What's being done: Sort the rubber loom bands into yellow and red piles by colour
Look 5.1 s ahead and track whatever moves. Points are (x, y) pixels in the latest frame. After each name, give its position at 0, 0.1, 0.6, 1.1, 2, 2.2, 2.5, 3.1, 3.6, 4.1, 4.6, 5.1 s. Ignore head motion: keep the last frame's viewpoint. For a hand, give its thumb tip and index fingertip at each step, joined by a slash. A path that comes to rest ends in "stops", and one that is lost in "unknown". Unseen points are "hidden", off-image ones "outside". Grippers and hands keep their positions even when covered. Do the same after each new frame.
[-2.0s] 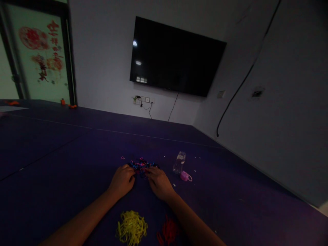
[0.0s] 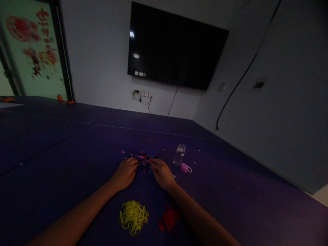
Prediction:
left hand: (134, 170)/(142, 167) (134, 170)/(142, 167) (134, 163)/(140, 164) (134, 167)/(139, 168) (131, 162)/(136, 161) (133, 162)/(136, 160) (135, 164)/(139, 162) (135, 164)/(139, 160) (127, 162)/(131, 160) (130, 164)/(135, 162) (133, 167)/(142, 161) (131, 168)/(142, 163)
right hand: (153, 167)/(146, 163) (153, 167)/(147, 163) (155, 167)/(149, 167) (154, 169)/(147, 169) (153, 169)/(147, 169) (153, 169)/(147, 169) (150, 168)/(144, 167) (144, 171)/(141, 173) (149, 166)/(147, 168) (150, 166)/(147, 167) (149, 167)/(144, 163) (148, 168)/(143, 169)

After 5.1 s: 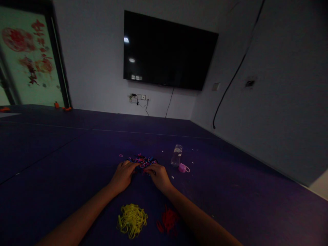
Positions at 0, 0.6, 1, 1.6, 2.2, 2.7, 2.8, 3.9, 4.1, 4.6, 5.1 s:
red loom band: (144, 171) (144, 171) (143, 171) (142, 171) (142, 172) (142, 173) (143, 173) (160, 213) hidden hidden hidden
left hand: (130, 172)/(141, 165) (132, 171)/(141, 164) (131, 172)/(142, 167) (137, 174)/(146, 165) (142, 173)/(143, 161) (142, 173)/(143, 161) (142, 172)/(143, 161) (136, 166)/(140, 159) (134, 165)/(140, 160) (137, 171)/(143, 167) (135, 169)/(138, 169)
right hand: (147, 171)/(142, 172) (147, 171)/(142, 172) (146, 171)/(142, 171) (144, 173)/(139, 174) (145, 173)/(138, 173) (145, 173)/(140, 175) (144, 173)/(141, 175) (152, 206)/(155, 212) (148, 171)/(146, 179) (143, 175)/(140, 168) (148, 168)/(148, 174)

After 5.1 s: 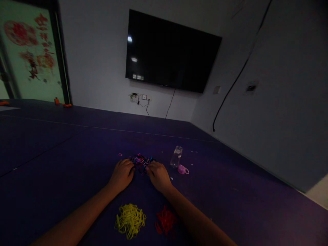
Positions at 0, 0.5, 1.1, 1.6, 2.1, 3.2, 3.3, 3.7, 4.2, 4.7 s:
left hand: (133, 169)/(136, 169) (134, 171)/(141, 168) (134, 171)/(139, 168) (134, 169)/(139, 166) (130, 165)/(132, 168) (133, 172)/(140, 172) (134, 172)/(140, 173) (133, 172)/(140, 173) (134, 172)/(139, 174) (136, 173)/(142, 173)
right hand: (147, 169)/(147, 174) (146, 169)/(144, 168) (142, 176)/(140, 169) (142, 176)/(139, 169) (143, 175)/(140, 172) (149, 166)/(147, 171) (151, 164)/(148, 168) (146, 170)/(141, 169) (150, 166)/(146, 165) (145, 172)/(141, 173)

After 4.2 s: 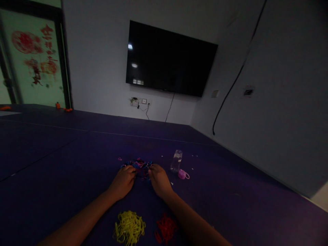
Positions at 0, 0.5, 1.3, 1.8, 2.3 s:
right hand: (149, 170)/(146, 170) (144, 177)/(140, 178) (144, 177)/(141, 179) (146, 175)/(145, 179) (147, 173)/(146, 178)

